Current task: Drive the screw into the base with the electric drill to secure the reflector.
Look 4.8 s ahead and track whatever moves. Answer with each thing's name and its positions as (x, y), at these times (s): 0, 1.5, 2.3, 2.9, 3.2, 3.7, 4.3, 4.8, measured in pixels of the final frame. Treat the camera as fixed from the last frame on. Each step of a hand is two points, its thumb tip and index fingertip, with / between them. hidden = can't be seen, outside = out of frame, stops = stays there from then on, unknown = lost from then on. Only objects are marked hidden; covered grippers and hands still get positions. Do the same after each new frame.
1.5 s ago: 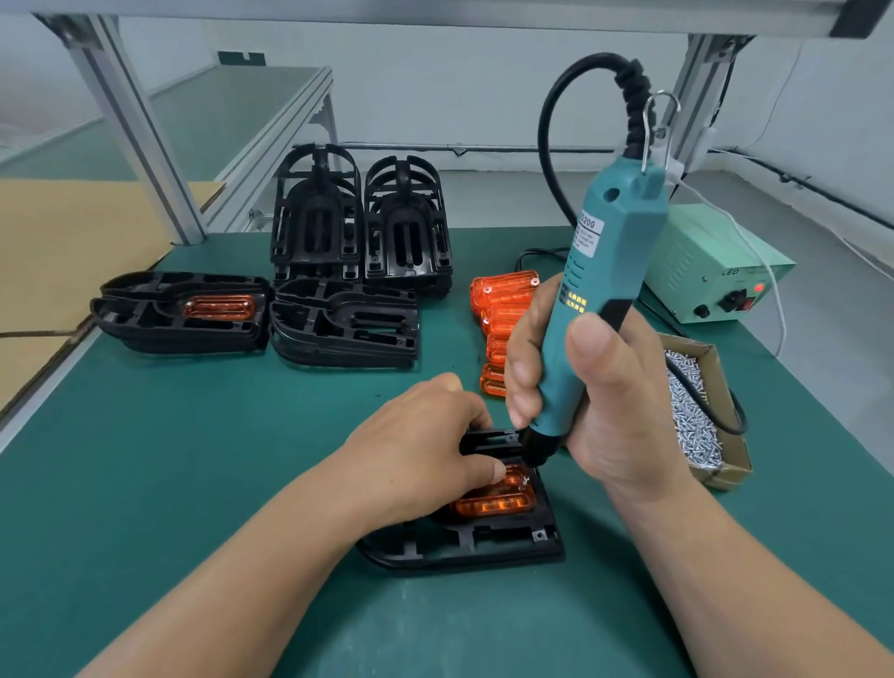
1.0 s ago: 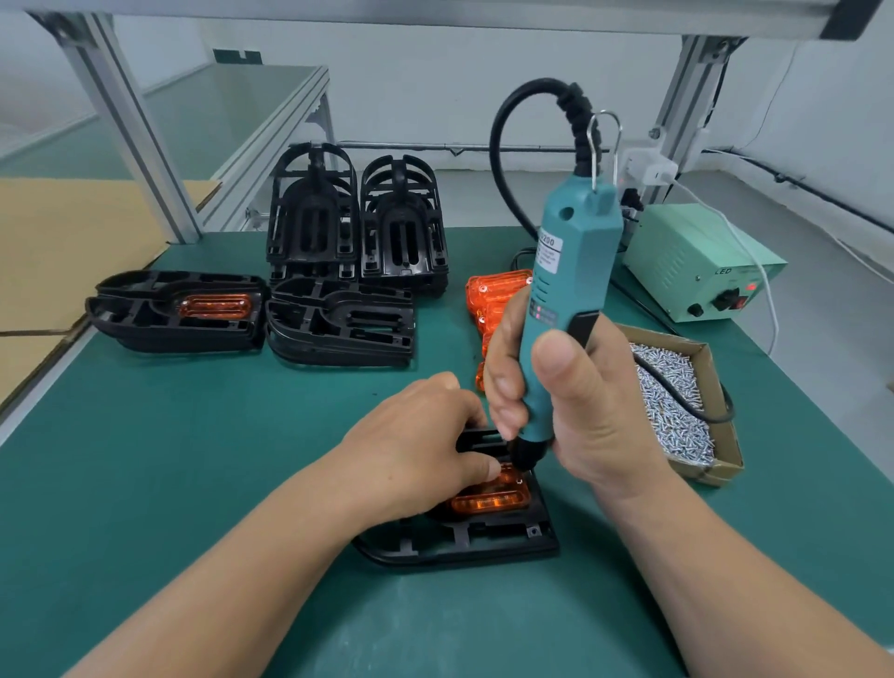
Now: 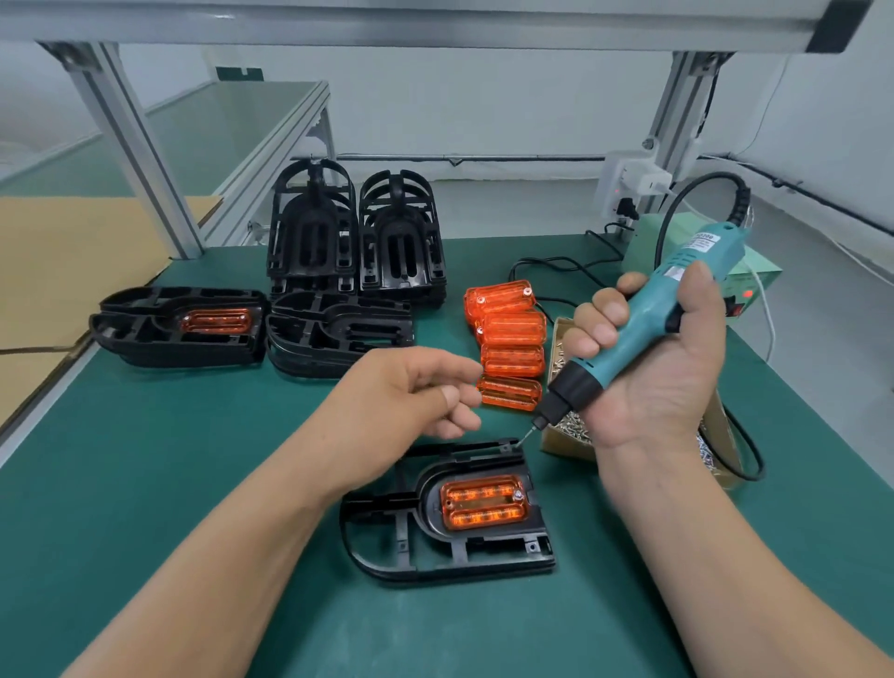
teal electric screwdriver: (645, 322) (669, 315) (666, 314) (651, 317) (643, 323) (578, 329) (543, 327) (465, 328)
small silver screw: hidden (520, 421) (519, 426) (511, 422) (504, 431) (459, 484) (440, 499) (430, 504)
left hand: (442, 395)/(474, 377) (514, 432)/(512, 421) (514, 436)/(515, 421) (503, 432)/(514, 410) (482, 412)/(501, 378) (440, 495)/(465, 436) (442, 482)/(473, 465) (436, 474)/(431, 468)
right hand: (678, 270)/(624, 290) (716, 268)/(656, 283) (711, 269)/(652, 286) (692, 267)/(635, 291) (683, 268)/(627, 293) (584, 285)/(540, 311) (523, 301)/(491, 327) (430, 329)/(416, 354)

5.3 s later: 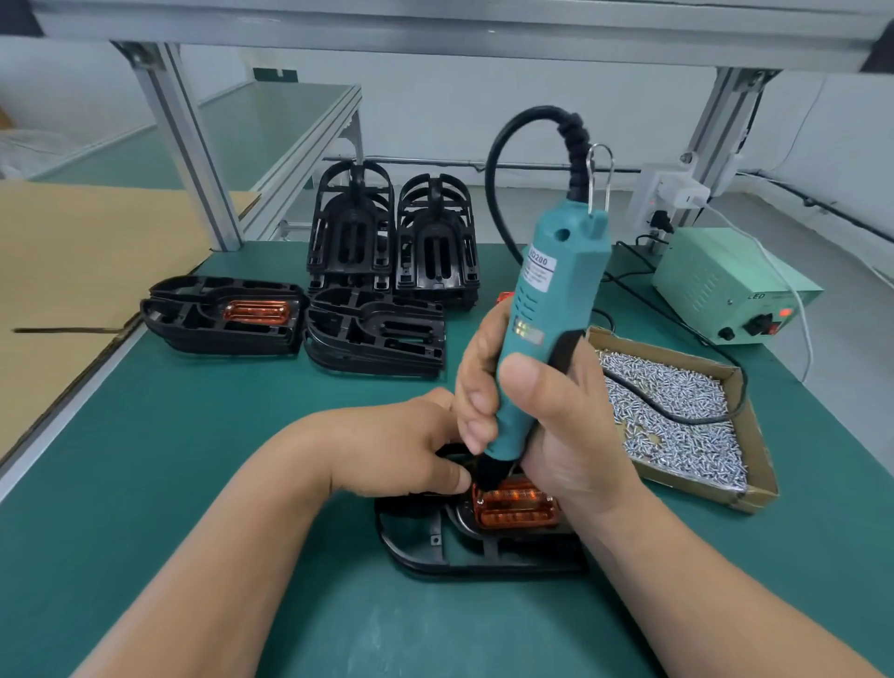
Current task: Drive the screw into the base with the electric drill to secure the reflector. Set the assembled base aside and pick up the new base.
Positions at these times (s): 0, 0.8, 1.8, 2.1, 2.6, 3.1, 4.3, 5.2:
teal electric screwdriver: (541, 335) (647, 319) hidden hidden hidden hidden hidden (696, 324)
black plastic base with orange reflector: (479, 514) (482, 512) hidden hidden hidden hidden (228, 292) (228, 292)
black plastic base: (376, 326) (376, 326) (376, 326) (376, 326) (376, 326) (376, 326) hidden (397, 353)
left hand: (472, 477)/(479, 459) (496, 506)/(501, 415) unknown
right hand: (481, 350)/(485, 366) (664, 273)/(628, 286) unknown

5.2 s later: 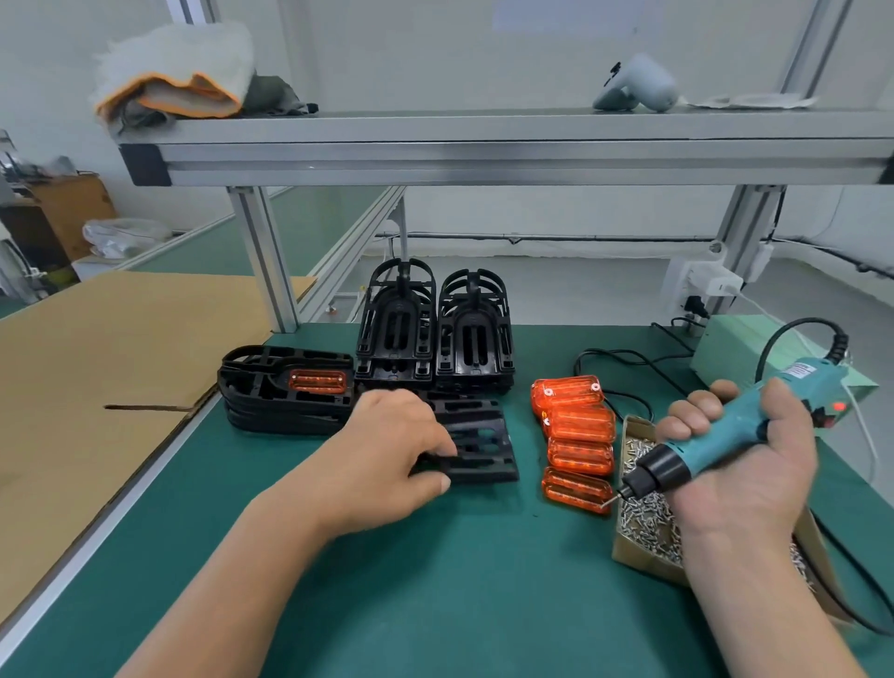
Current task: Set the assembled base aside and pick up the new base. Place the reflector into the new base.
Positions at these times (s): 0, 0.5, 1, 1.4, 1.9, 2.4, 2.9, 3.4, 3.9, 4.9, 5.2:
teal electric screwdriver: (735, 426) (743, 426) (746, 430) (742, 430) (739, 428) (742, 428) (738, 430) (746, 429) (819, 439) (834, 445) (833, 445)
black plastic base: (436, 440) (509, 589) (517, 603) (519, 616) stops
orange reflector: (578, 492) (578, 492) (578, 492) (578, 492) (549, 491) (555, 586) (558, 606) stops
left hand: (454, 476)/(459, 451) (541, 652)/(531, 611) (556, 667)/(562, 520) (536, 478)/(547, 465) (550, 522)/(536, 500) (547, 609)/(566, 566) (574, 624)/(572, 583) (561, 605)/(559, 596) (640, 506)/(646, 505) (648, 522)/(652, 533) (652, 510)/(659, 520)
right hand: (754, 380)/(721, 390) (768, 379)/(729, 391) (771, 380)/(732, 392) (766, 380)/(728, 393) (765, 379)/(726, 392) (771, 380)/(731, 393) (767, 381)/(728, 392) (775, 379)/(737, 392) (864, 394)/(818, 404) (883, 404)/(841, 413) (884, 402)/(838, 414)

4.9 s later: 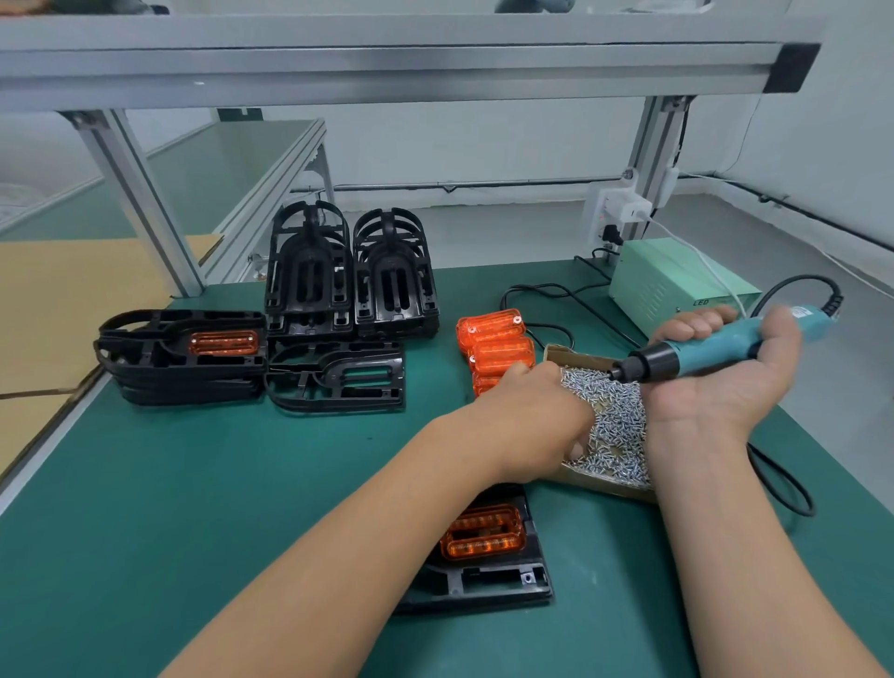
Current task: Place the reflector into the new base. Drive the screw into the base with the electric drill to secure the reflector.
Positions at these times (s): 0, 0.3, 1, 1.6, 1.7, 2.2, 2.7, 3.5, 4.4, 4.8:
teal electric screwdriver: (721, 347) (720, 347) (715, 346) (718, 348) (717, 347) (720, 347) (715, 346) (640, 342) (649, 342) (650, 342)
left hand: (566, 440)/(571, 449) (569, 428)/(576, 436) (569, 454)/(577, 448) (564, 448)/(571, 447) (566, 452)/(572, 445) (553, 427)/(574, 441) (539, 413)/(567, 418) (509, 459)/(504, 449) (512, 442)/(507, 429) (508, 443)/(501, 431)
right hand: (760, 304)/(726, 317) (761, 302)/(723, 317) (753, 303)/(718, 316) (756, 305)/(720, 317) (754, 304)/(721, 317) (758, 304)/(725, 319) (752, 303)/(717, 318) (670, 290)/(626, 306) (681, 291)/(641, 307) (679, 289)/(641, 306)

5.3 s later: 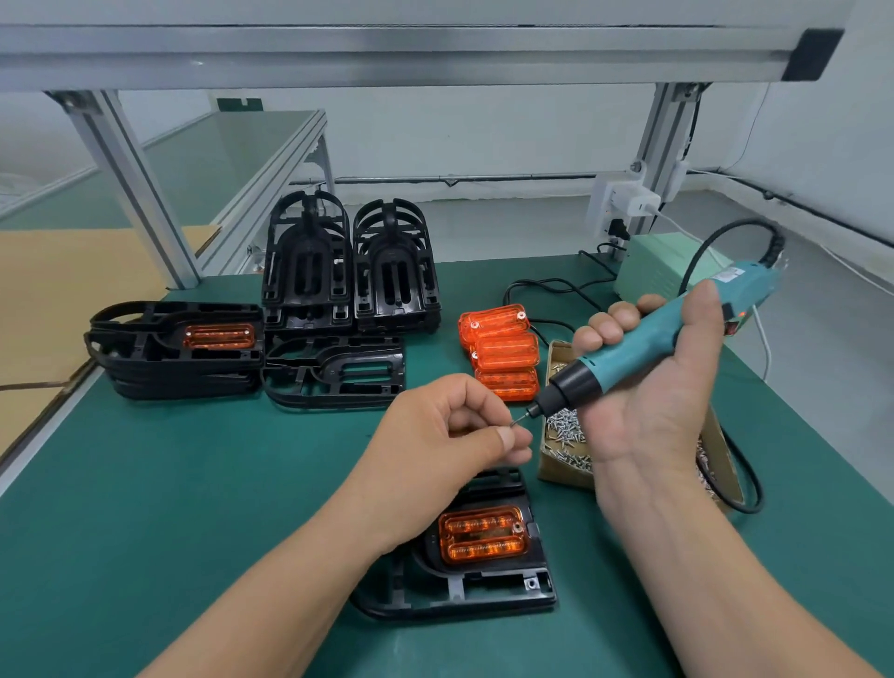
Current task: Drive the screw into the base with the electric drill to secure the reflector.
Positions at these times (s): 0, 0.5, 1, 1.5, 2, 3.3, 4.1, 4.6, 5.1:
teal electric screwdriver: (650, 340) (653, 348) (618, 352) (593, 347) (561, 348) (565, 363) (650, 348) (666, 347) (661, 344)
small silver screw: (513, 425) (513, 425) (523, 499) (520, 524) (518, 526) hidden (518, 529) stops
left hand: (508, 437)/(499, 427) (495, 445)/(499, 424) (477, 446)/(474, 452) (493, 470)/(482, 467) (497, 477)/(488, 476) (491, 473)/(490, 484) (481, 436)/(502, 423) (505, 458)/(513, 449) (518, 464)/(522, 442)
right hand: (691, 283)/(644, 306) (691, 290)/(647, 315) (621, 301)/(595, 322) (579, 314)/(554, 333) (537, 358)/(501, 357) (534, 389)/(490, 386) (694, 297)/(629, 319) (717, 296)/(652, 315) (708, 296)/(641, 316)

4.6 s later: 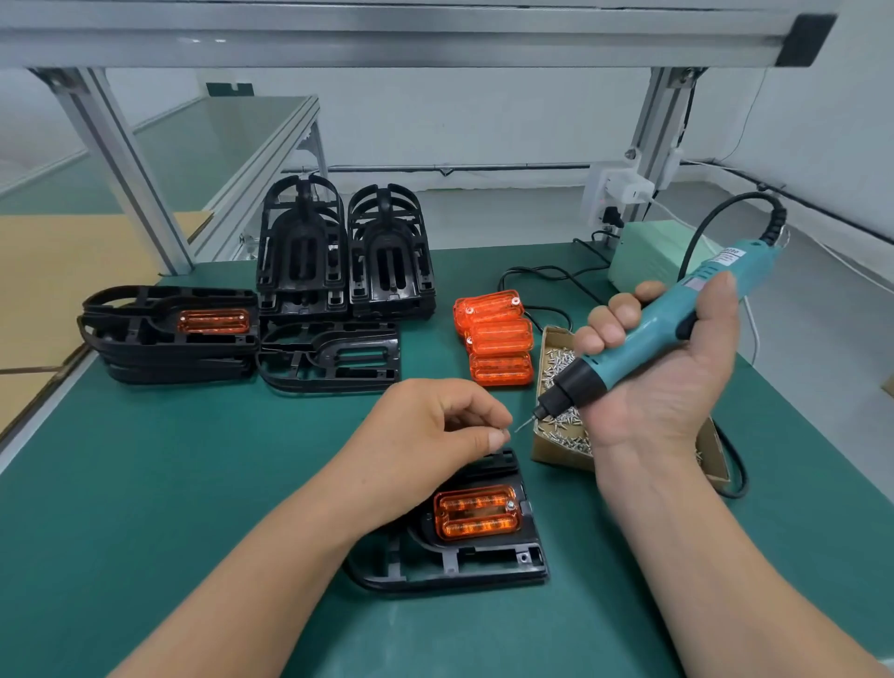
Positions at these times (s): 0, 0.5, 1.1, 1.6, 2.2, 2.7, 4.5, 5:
teal electric screwdriver: (657, 328) (651, 326) (652, 321) (642, 325) (562, 338) (518, 337) (585, 301) (638, 313)
small silver screw: hidden (514, 434) (511, 435) (509, 433) (458, 494) (445, 508) stops
left hand: (499, 438)/(507, 429) (512, 444)/(515, 422) (505, 440)/(508, 422) (505, 442)/(504, 416) (414, 477)/(435, 441) (418, 479)/(438, 458) (419, 478)/(436, 448) (468, 597)/(466, 461)
right hand: (707, 278)/(643, 297) (698, 278)/(632, 298) (692, 273)/(626, 295) (693, 278)/(621, 299) (578, 295)/(523, 321) (500, 315)/(463, 336) (561, 276)/(543, 285) (658, 265)/(629, 281)

